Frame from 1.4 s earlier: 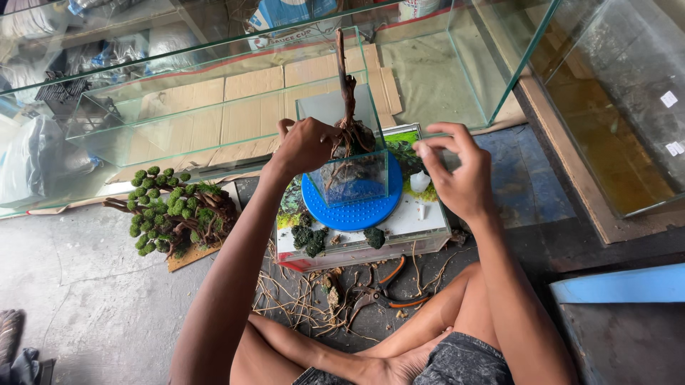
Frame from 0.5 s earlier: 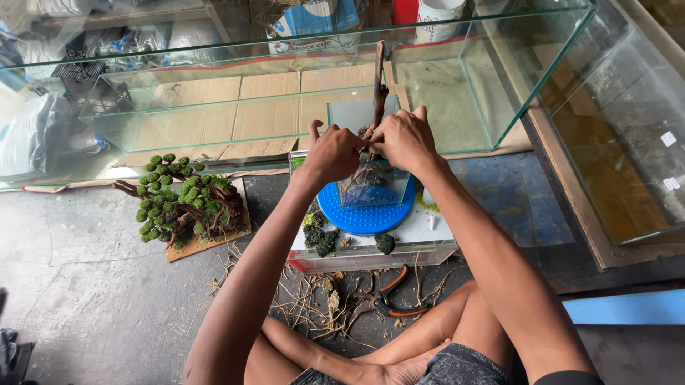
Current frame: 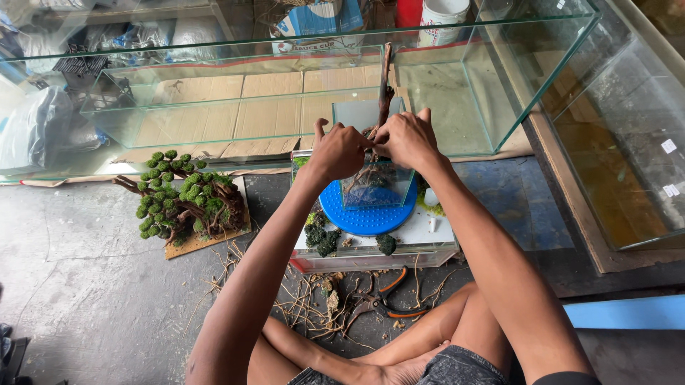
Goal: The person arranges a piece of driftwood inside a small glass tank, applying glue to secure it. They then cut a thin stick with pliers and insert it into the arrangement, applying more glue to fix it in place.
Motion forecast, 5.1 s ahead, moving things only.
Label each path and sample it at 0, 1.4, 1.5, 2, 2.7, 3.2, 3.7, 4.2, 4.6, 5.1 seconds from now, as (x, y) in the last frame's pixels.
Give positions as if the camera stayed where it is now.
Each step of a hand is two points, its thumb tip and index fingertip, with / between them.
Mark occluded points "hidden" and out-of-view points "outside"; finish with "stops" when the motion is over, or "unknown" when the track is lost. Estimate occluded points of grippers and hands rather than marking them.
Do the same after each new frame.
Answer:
left hand: (358, 151)/(363, 161) (364, 138)/(362, 141) (366, 137)/(363, 141) (360, 140)/(366, 147) (361, 137)/(367, 147) (369, 147)/(361, 146) (361, 137)/(364, 138) (346, 141)/(366, 131) (345, 150)/(357, 104) (347, 152)/(356, 105)
right hand: (365, 143)/(378, 152) (375, 142)/(385, 158) (374, 138)/(383, 155) (460, 192)/(452, 182) (452, 282)/(447, 273) (441, 298)/(436, 288) stops

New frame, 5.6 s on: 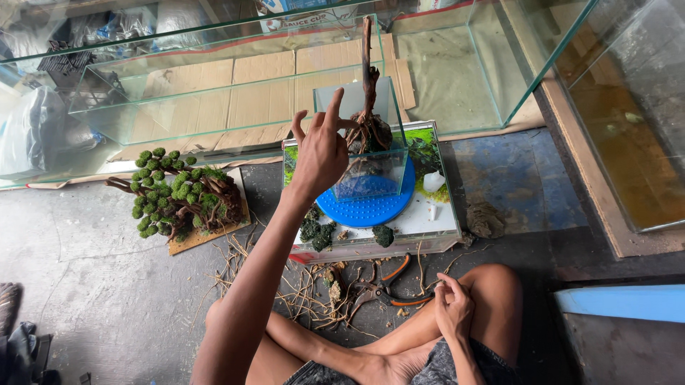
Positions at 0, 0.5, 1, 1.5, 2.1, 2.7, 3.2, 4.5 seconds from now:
left hand: (335, 141)/(340, 91) (340, 140)/(345, 89) (341, 142)/(344, 90) (342, 144)/(342, 90) (342, 145)/(342, 91) (344, 145)/(339, 89) (345, 145)/(336, 89) (357, 142)/(346, 84)
right hand: (442, 288)/(437, 276) (442, 288)/(438, 277) (441, 286)/(437, 276) (442, 286)/(438, 277) (442, 286)/(437, 277) (442, 286)/(438, 277) (442, 286)/(438, 277) (465, 221)/(463, 207)

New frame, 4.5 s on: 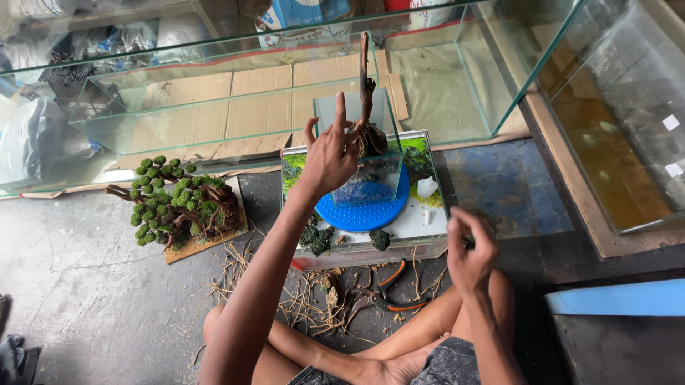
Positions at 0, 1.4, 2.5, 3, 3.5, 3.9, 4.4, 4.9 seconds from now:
white glue bottle: (427, 187) (427, 187) (427, 187) (426, 185) (417, 130) (390, 120) (385, 118) (384, 118)
left hand: (354, 147)/(343, 93) (346, 153)/(335, 96) (305, 142)/(281, 109) (320, 129)/(311, 103) (320, 127)/(316, 109) (319, 129)/(311, 111) stops
right hand: (456, 221)/(453, 208) (364, 129)/(367, 125) (441, 145)/(440, 126) (414, 192)/(425, 173) (414, 144)/(418, 128) (387, 124)/(392, 116) (381, 121)/(386, 113) (381, 121)/(387, 114)

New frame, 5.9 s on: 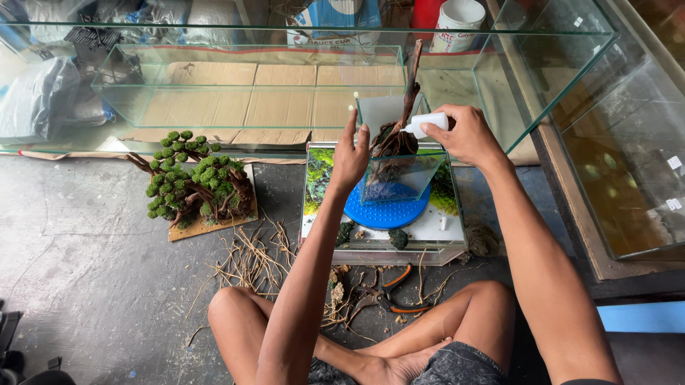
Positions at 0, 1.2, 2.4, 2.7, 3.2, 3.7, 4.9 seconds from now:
small glass tank with driftwood: (397, 153) (398, 153) (397, 157) (394, 154) (400, 165) (396, 170) (400, 174)
white glue bottle: (428, 124) (470, 135) (447, 199) (453, 203) hidden hidden hidden
left hand: (365, 125)/(356, 109) (366, 126)/(360, 108) (358, 127)/(350, 110) (357, 123)/(353, 109) (362, 153)/(363, 146) (346, 175)/(362, 148) (361, 194)/(375, 162)
right hand: (425, 126)/(429, 121) (472, 142)/(466, 135) (436, 206)/(447, 187) (464, 198)/(489, 168) (438, 171)/(429, 150) (437, 186)/(431, 161) (456, 181)/(445, 151)

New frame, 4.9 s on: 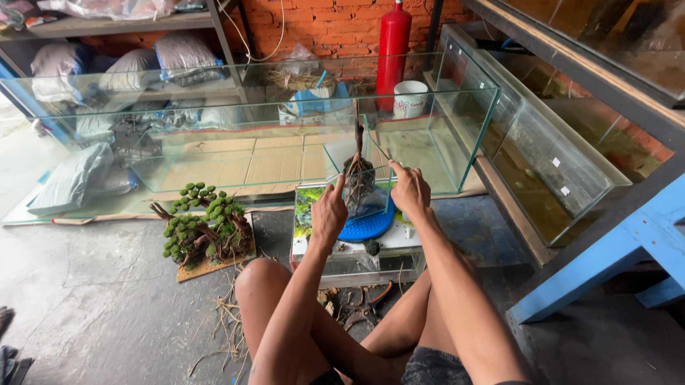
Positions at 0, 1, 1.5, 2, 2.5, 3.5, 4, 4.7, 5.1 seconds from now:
left hand: (336, 203)/(343, 178) (341, 169)/(342, 180) (339, 164)/(341, 177) (341, 164)/(342, 177) (337, 160)/(340, 172) (344, 170)/(344, 163) (340, 167)/(337, 170) (318, 208)/(312, 191) (341, 306)/(336, 307)
right hand: (401, 184)/(391, 166) (388, 165)/(390, 170) (391, 164)/(390, 160) (391, 168)/(390, 161) (390, 171)/(390, 163) (392, 165)/(388, 158) (389, 167)/(383, 161) (390, 190)/(392, 176) (364, 279)/(360, 277)

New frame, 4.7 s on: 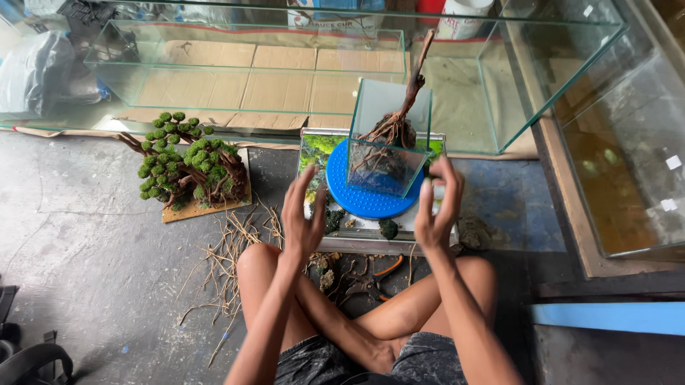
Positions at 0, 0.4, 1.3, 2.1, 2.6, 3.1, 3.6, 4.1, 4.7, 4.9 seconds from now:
thin light-brown stick: hidden hidden hidden (283, 231) (286, 253) (348, 256) (353, 266) (360, 281) (367, 272) (369, 271)
left hand: (323, 194)/(317, 168) (338, 286)/(333, 286) (275, 245)/(272, 245) (280, 228)/(283, 236) (268, 235)/(278, 249) (301, 244)/(313, 254) (325, 263)/(334, 271) (342, 268)/(342, 290) (356, 280)/(341, 300) (355, 278)/(342, 299)
right hand: (429, 186)/(436, 164) (369, 265)/(364, 261) (364, 287)/(362, 285) (365, 287)/(361, 285) (362, 273)/(352, 271) (404, 248)/(403, 237) (383, 256)/(386, 249) (373, 273)/(373, 279) (383, 257)/(381, 278) (386, 253)/(384, 276)

